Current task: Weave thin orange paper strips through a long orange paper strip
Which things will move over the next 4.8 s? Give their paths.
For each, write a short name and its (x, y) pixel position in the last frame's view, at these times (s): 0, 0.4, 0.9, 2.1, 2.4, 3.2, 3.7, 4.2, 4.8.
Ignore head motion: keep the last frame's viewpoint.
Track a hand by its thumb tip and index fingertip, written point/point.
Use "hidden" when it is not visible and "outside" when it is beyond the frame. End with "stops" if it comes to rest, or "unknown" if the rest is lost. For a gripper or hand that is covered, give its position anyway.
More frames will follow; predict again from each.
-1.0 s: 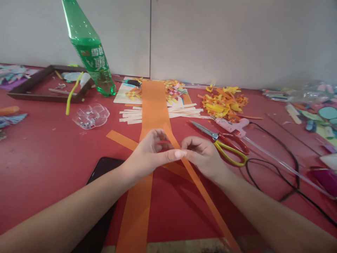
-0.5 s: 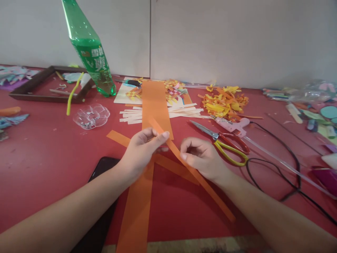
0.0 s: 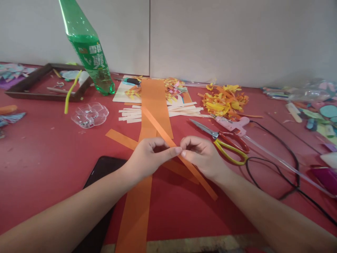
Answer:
thin orange paper strip: (178, 152) (149, 129) (183, 178) (190, 189) (191, 194) (194, 192) (191, 181) (196, 179) (195, 177)
left hand: (183, 149)/(171, 157) (147, 118)/(144, 124) (170, 132)/(163, 146) (179, 147)/(177, 138) (178, 146)/(172, 129) (174, 141)/(169, 134) (174, 138)/(168, 139) (176, 140)/(172, 145) (178, 139)/(171, 146)
right hand: (179, 152)/(183, 153) (180, 153)/(185, 155) (191, 135)/(190, 144) (181, 153)/(184, 158) (179, 152)/(181, 157) (175, 151)/(181, 151) (176, 152)/(179, 146) (179, 147)/(176, 143) (181, 149)/(175, 137)

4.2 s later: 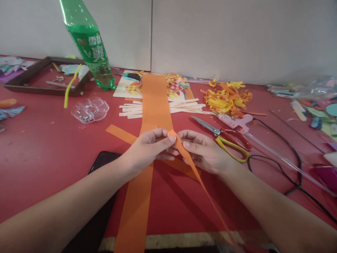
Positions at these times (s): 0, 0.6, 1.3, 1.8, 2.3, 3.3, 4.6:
thin orange paper strip: (197, 176) (196, 173) (197, 185) (197, 187) (188, 188) stops
left hand: (178, 136)/(173, 141) (180, 135)/(172, 142) (189, 152)/(179, 157) (185, 151)/(180, 155) (180, 148)/(176, 157) (179, 148)/(175, 156) (179, 143)/(172, 153)
right hand: (180, 143)/(177, 139) (182, 145)/(176, 134) (179, 143)/(180, 144) (180, 149)/(185, 149) (179, 149)/(183, 151) (181, 149)/(184, 151) (180, 145)/(187, 152)

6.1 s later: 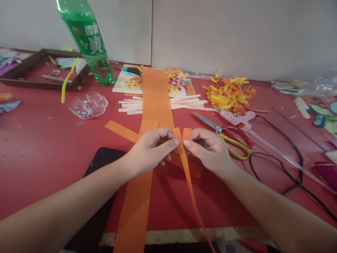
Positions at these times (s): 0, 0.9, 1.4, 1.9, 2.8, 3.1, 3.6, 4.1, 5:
thin orange paper strip: (189, 180) (188, 176) (188, 174) (189, 175) (184, 169) (185, 169) (182, 167) stops

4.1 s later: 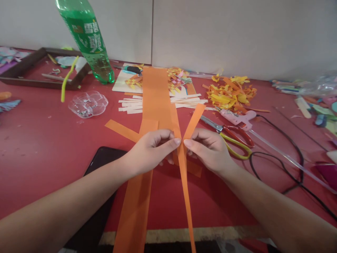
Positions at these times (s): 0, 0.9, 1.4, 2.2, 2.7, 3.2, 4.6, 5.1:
thin orange paper strip: (183, 166) (184, 165) (184, 163) (184, 163) (185, 163) (183, 163) (184, 159) (186, 159)
left hand: (182, 139)/(174, 152) (180, 137)/(174, 150) (183, 142)/(180, 151) (186, 144)/(181, 154) (185, 142)/(178, 151) (186, 145)/(177, 155) (182, 140)/(176, 148) (185, 147)/(179, 156)

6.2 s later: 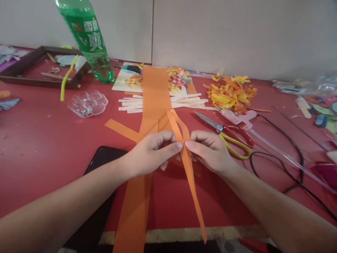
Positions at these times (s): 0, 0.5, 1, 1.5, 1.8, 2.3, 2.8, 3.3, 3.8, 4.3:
thin orange paper strip: (186, 157) (188, 156) (185, 156) (185, 155) (183, 155) (184, 149) (182, 150) (183, 147) (180, 141) (173, 122)
left hand: (184, 143)/(181, 153) (188, 141)/(180, 157) (184, 143)/(177, 155) (187, 148)/(181, 157) (188, 145)/(177, 156) (189, 144)/(184, 154) (184, 143)/(173, 152) (190, 142)/(178, 154) (184, 137)/(174, 150) (186, 146)/(177, 152)

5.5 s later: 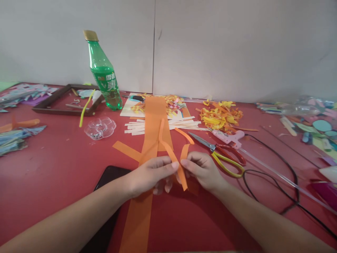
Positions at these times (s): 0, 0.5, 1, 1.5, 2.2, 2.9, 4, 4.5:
thin orange paper strip: (171, 152) (170, 153) (171, 155) (171, 153) (171, 151) (169, 149) hidden (198, 158)
narrow curled orange paper strip: hidden hidden hidden hidden hidden (185, 144) hidden (203, 159)
left hand: (181, 161)/(176, 177) (183, 166)/(176, 174) (183, 170)/(177, 179) (180, 167)/(176, 173) (182, 168)/(175, 179) (178, 166)/(173, 174) (173, 156)/(168, 171) (172, 155)/(168, 169)

